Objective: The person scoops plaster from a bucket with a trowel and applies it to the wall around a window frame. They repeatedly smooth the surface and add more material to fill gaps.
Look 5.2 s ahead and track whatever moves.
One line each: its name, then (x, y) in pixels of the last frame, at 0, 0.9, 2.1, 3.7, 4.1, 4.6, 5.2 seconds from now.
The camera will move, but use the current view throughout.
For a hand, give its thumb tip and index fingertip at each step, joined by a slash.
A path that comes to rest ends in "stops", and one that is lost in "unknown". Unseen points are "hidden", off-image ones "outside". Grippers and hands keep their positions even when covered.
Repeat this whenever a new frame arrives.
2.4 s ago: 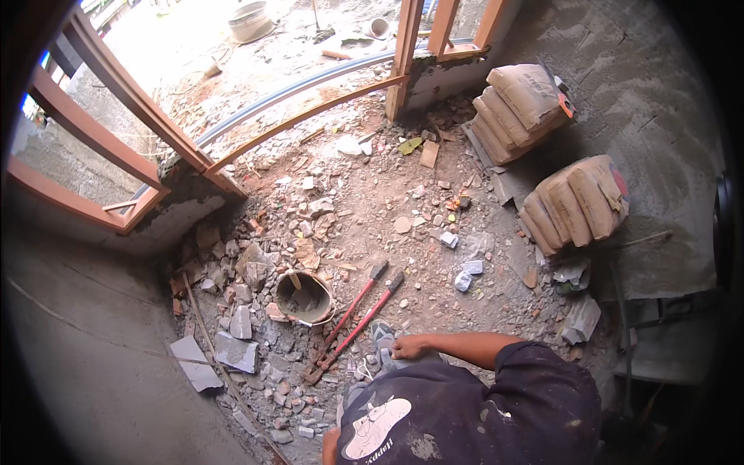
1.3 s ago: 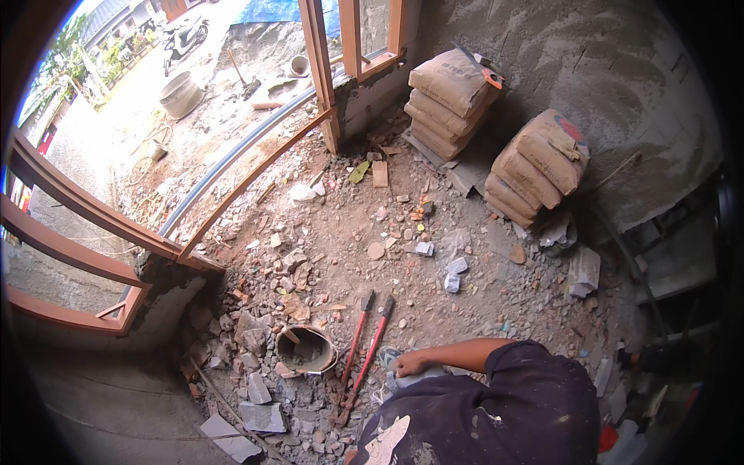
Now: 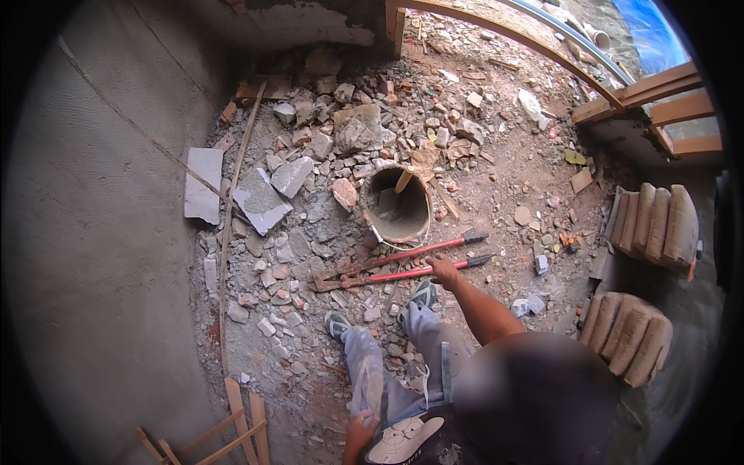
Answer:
round plaster bucket: (396, 206) (410, 213) (361, 101) (277, 130) stops
wooden-handled trowel: (400, 188) (400, 188) (400, 188) (400, 188) (280, 136) (293, 141) (284, 124)
left hand: (378, 420)/(369, 415) (371, 407)/(365, 402) (319, 198)/(357, 203) (260, 145)/(255, 147) (253, 139)/(247, 138) stops
right hand: (425, 268)/(426, 255) (423, 207)/(420, 218) (391, 72)/(388, 97) (285, 90)/(287, 85) (286, 117)/(277, 112) (295, 122)/(283, 122) (289, 106)/(283, 105)

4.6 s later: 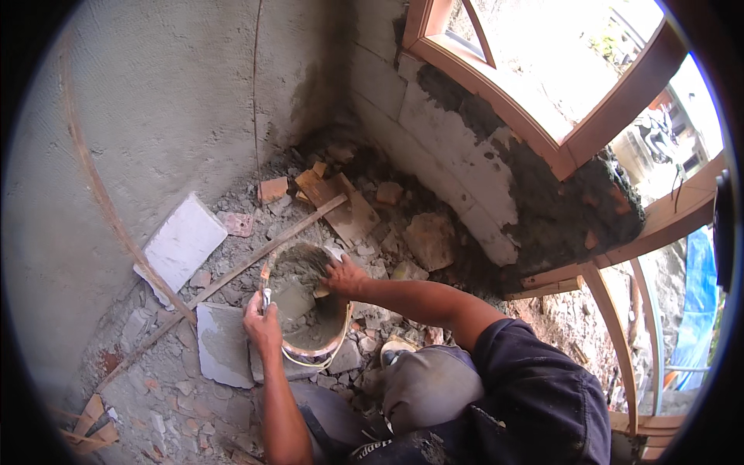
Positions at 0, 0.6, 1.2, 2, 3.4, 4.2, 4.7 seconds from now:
wooden-handled trowel: (317, 292) (321, 277) (311, 265) (326, 296) (349, 152) (323, 315) (341, 264)
right hand: (337, 297)/(324, 280) (348, 292)/(341, 277) (335, 288)/(329, 278) (346, 311)/(348, 305) (374, 171)/(376, 175) (339, 321)/(339, 317) (370, 269)/(369, 266)

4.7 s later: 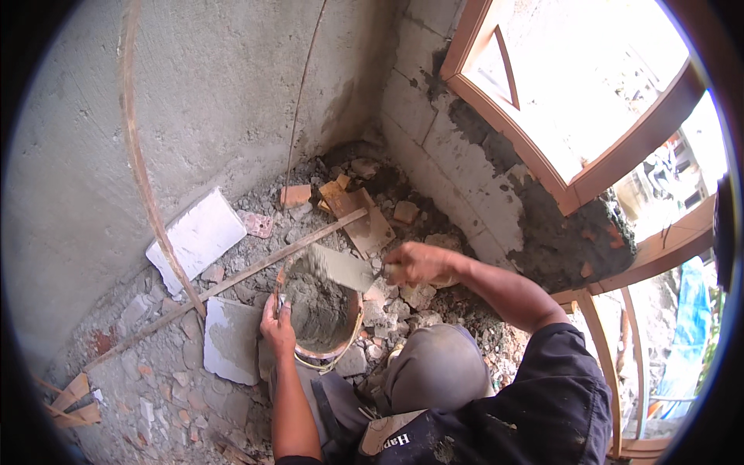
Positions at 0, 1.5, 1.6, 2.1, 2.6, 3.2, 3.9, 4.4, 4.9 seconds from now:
wooden-handled trowel: (358, 273) (351, 302) (358, 300) (468, 227) (461, 156) (505, 198) (441, 147) (454, 162) (482, 136)
right hand: (394, 280)/(391, 278) (379, 316)/(378, 307) (393, 313)/(391, 305) (479, 237)/(472, 244) (457, 173)/(458, 185) (497, 209)/(495, 220) (447, 166)/(450, 171) (464, 183)/(468, 186) (476, 164)/(487, 162)

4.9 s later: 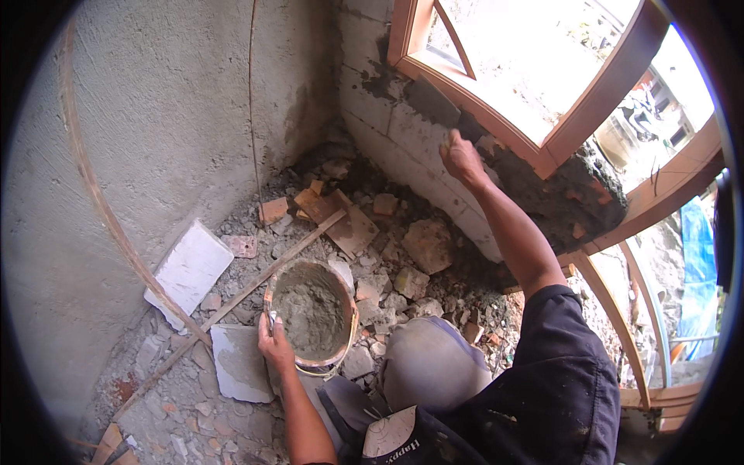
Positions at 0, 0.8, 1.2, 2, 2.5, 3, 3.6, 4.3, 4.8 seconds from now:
wooden-handled trowel: (442, 114) (444, 82) (436, 123) (474, 74) (442, 120) (379, 137) (421, 124) (397, 141) (405, 135)
right hand: (441, 144)/(453, 140) (443, 129)/(453, 116) (438, 155)/(447, 146) (446, 132)/(459, 122) (446, 146)/(458, 140) (413, 182)/(417, 171) (431, 150)/(443, 160) (430, 160)/(442, 167) (432, 158)/(444, 166)

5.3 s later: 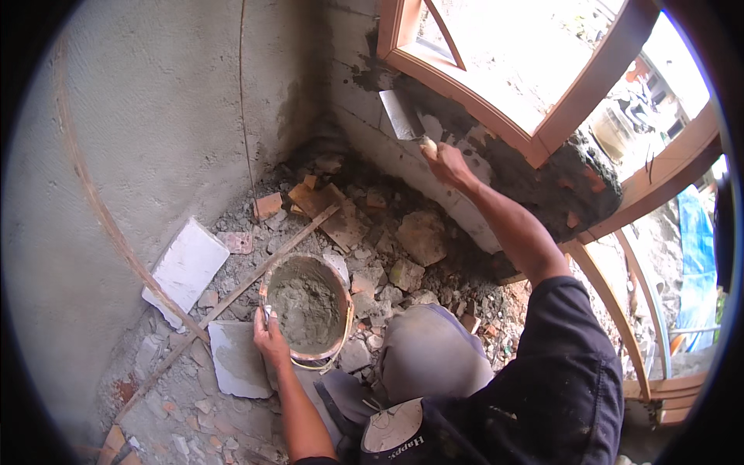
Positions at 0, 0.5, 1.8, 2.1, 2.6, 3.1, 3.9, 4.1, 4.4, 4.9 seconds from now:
wooden-handled trowel: (409, 124) (412, 124) (340, 293) (325, 320) (335, 306) (452, 180) (436, 124) (467, 153) (471, 167) (357, 284)
right hand: (423, 149)/(435, 158) (425, 148)/(440, 158) (382, 297)/(373, 286) (346, 318)/(347, 311) (368, 325)/(363, 316) (467, 215)/(461, 223) (440, 148)/(445, 158) (466, 169)/(472, 174) (470, 189)/(474, 194) (390, 294)/(387, 284)

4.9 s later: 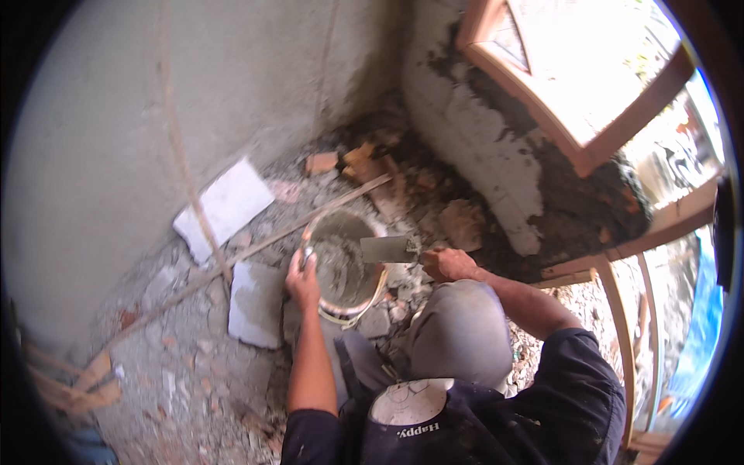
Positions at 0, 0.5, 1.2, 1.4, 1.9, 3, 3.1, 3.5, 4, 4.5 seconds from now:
wooden-handled trowel: (398, 250) (345, 268) (425, 219) (462, 133) (481, 129) (493, 97) (495, 96) (492, 97) (490, 98) (499, 109)
right hand: (427, 265)/(426, 257) (365, 276)/(365, 274) (452, 232)/(449, 233) (479, 148)/(477, 157) (482, 152)/(485, 153) (491, 114)/(494, 121) (494, 112)/(498, 119) (494, 112)/(500, 113) (492, 127)/(496, 125) (496, 138)/(503, 140)

